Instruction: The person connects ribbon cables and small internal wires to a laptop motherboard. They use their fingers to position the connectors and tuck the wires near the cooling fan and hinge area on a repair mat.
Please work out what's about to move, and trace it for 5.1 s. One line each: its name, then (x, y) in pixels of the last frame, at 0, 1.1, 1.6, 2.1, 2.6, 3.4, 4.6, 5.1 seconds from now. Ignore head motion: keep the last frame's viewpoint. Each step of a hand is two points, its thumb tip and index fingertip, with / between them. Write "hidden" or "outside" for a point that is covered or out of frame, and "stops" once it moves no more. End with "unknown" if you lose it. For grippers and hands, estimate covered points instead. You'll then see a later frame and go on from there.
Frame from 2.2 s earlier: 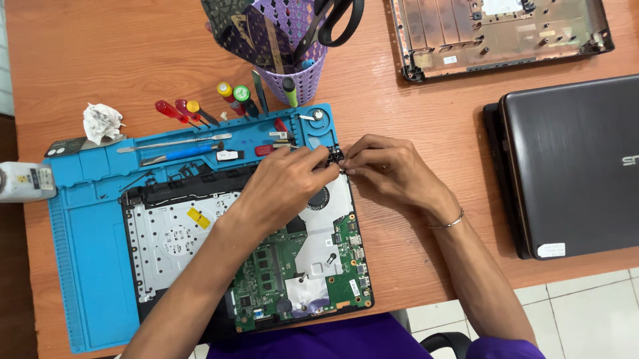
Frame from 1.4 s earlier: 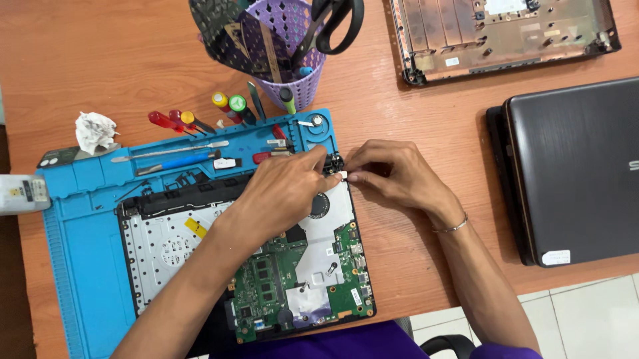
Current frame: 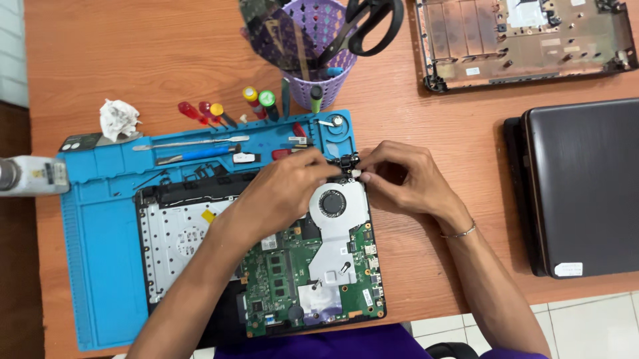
black power jack cable with white connector: (349, 176) (297, 181) (270, 169) (260, 189) (244, 190) (261, 193) (263, 194) (244, 194)
left hand: (320, 184)/(337, 172) (293, 179)/(302, 182) (262, 155)/(244, 147) (236, 172)/(229, 169) (186, 178)/(198, 164) (217, 192)/(213, 190) (228, 199)/(224, 193) (199, 193)/(193, 188)
right hand: (364, 175)/(363, 167) (303, 171)/(297, 155) (299, 200)/(295, 189) (297, 198)/(294, 186) (299, 197)/(297, 185) (304, 219)/(299, 204) (311, 232)/(304, 217) (301, 221)/(291, 205)

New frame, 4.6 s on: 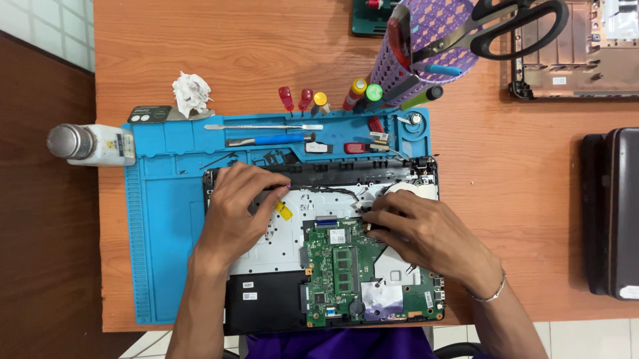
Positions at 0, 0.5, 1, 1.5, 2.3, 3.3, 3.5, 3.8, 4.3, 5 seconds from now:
black power jack cable with white connector: (326, 189) (308, 189) (272, 205) (308, 205) (410, 181) (420, 184) (418, 185) (417, 186) (416, 188) (421, 185)
left hand: (287, 191)/(284, 183) (260, 182)/(255, 176) (221, 190)/(221, 181) (295, 169)/(300, 165) (399, 183)/(403, 177) (368, 193)/(394, 178) (365, 192)/(395, 178) (372, 196)/(397, 181) (385, 200)/(394, 188) (385, 195)/(401, 180)
right hand: (373, 237)/(367, 220) (363, 224)/(358, 207) (342, 250)/(331, 234) (329, 280)/(313, 263) (436, 170)/(432, 164) (432, 190)/(429, 178) (432, 189)/(431, 177) (430, 193)/(430, 181) (432, 197)/(430, 184) (440, 190)/(438, 178)

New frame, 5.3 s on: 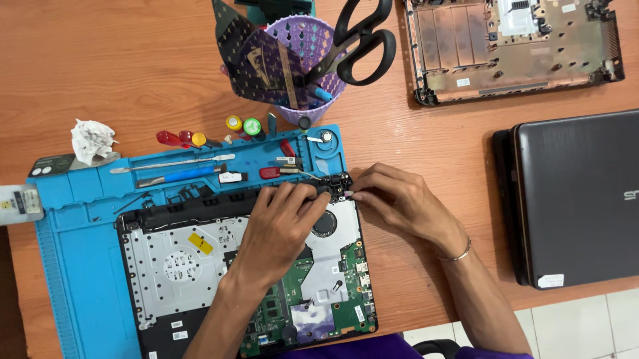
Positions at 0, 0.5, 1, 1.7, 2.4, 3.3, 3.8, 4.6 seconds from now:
left hand: (313, 211)/(324, 194) (303, 211)/(326, 193) (301, 210)/(326, 188) (316, 206)/(326, 189) (302, 213)/(323, 193) (327, 205)/(325, 197) (320, 211)/(340, 195) (317, 208)/(342, 197)

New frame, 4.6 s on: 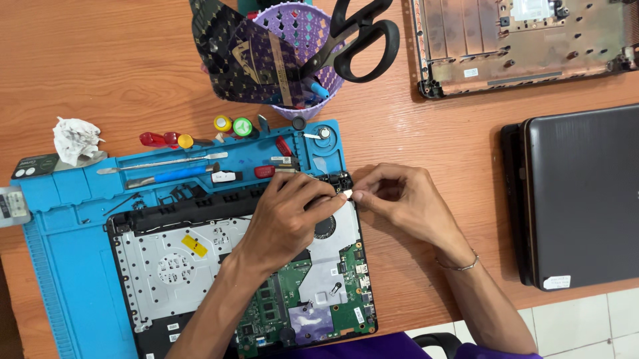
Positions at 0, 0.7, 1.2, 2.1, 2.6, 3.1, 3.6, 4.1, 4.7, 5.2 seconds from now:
left hand: (317, 207)/(343, 196) (324, 189)/(330, 179) (322, 204)/(335, 191) (326, 205)/(333, 194) (325, 200)/(336, 191) (314, 211)/(340, 193) (309, 209)/(338, 194) (321, 213)/(334, 201) (309, 203)/(333, 188) (317, 207)/(330, 194)

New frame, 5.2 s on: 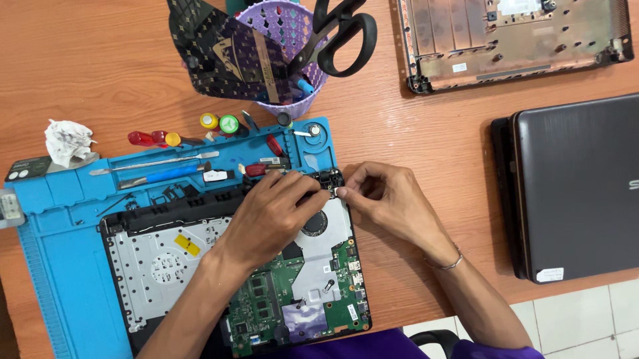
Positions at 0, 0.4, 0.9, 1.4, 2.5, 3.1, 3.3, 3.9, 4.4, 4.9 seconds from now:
right hand: (342, 193)/(352, 195) (345, 199)/(346, 187) (347, 192)/(346, 185) (344, 189)/(348, 185) (351, 192)/(349, 190) (350, 197)/(349, 186) (352, 194)/(349, 182) (351, 200)/(345, 185) (348, 197)/(347, 186) (345, 195)/(351, 189)

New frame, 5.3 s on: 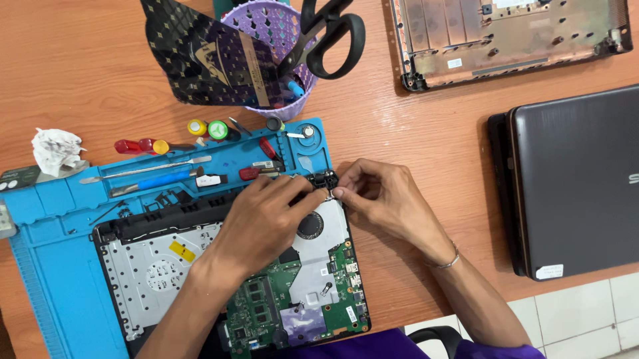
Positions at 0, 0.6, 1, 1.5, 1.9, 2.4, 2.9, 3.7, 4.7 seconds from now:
black power jack cable with white connector: (330, 192) (335, 194) (326, 198) (326, 200) (324, 201) (315, 201) (294, 201) (301, 203) (296, 205)
left hand: (297, 212)/(324, 192) (298, 217)/(328, 196) (282, 218)/(300, 197) (294, 220)/(311, 199) (281, 220)/(307, 199) (277, 216)/(291, 208) (265, 207)/(272, 198) (257, 218)/(274, 204) (253, 218)/(266, 207)
right hand: (338, 194)/(345, 191) (341, 194)/(348, 190) (338, 192)/(350, 190) (336, 193)/(343, 188) (337, 191)/(348, 193) (356, 206)/(334, 193) (357, 204)/(314, 192) (360, 206)/(330, 193) (345, 215)/(322, 194)

